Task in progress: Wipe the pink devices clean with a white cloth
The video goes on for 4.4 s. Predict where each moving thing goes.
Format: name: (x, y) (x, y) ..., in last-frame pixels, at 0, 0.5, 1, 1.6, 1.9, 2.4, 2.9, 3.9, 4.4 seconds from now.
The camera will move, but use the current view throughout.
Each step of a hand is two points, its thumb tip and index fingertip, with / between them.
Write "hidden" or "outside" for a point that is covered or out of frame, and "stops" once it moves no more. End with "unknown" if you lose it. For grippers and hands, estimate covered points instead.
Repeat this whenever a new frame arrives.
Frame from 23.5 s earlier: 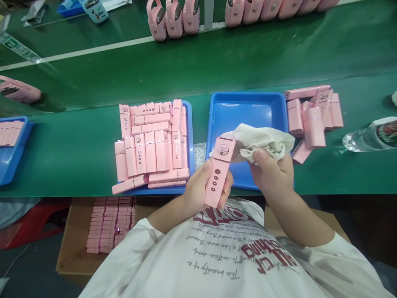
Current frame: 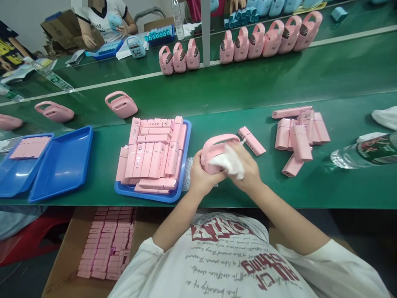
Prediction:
white wiping cloth: (228, 161) (245, 160) (266, 159) (217, 166) (254, 147) (256, 161) (257, 147) (233, 167) (256, 150)
pink speaker with handle: (218, 153) (223, 160) (227, 169) (226, 182) (231, 178) (224, 169) (226, 166) (222, 162) (220, 164)
left hand: (224, 167)/(209, 151) (229, 176)/(215, 155) (225, 182)/(224, 157) (237, 195)/(223, 171) (234, 195)/(220, 164) (233, 189)/(203, 159) (235, 187)/(214, 157) (211, 151)/(229, 157) (206, 156)/(216, 164)

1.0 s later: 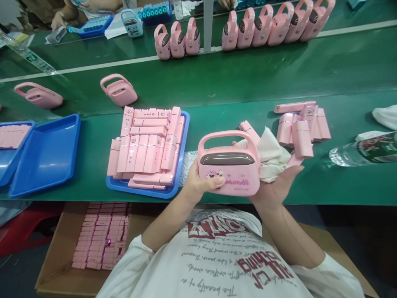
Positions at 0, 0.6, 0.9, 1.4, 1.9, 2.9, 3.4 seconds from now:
white wiping cloth: (272, 156) (218, 163) (258, 142) (259, 157) (261, 143) (235, 163) (258, 146)
pink speaker with handle: (229, 166) (226, 179) (232, 175) (225, 165) (226, 162) (221, 158) (220, 160)
left hand: (227, 180)/(226, 153) (238, 193)/(223, 167) (235, 193)/(220, 160) (235, 187)/(204, 154) (235, 184)/(214, 152) (211, 145)/(229, 152) (205, 151)/(216, 160)
right hand: (301, 160)/(253, 136) (218, 167)/(215, 162) (257, 145)/(244, 144) (257, 158)/(237, 150) (255, 147)/(247, 138) (225, 174)/(226, 157) (253, 151)/(247, 144)

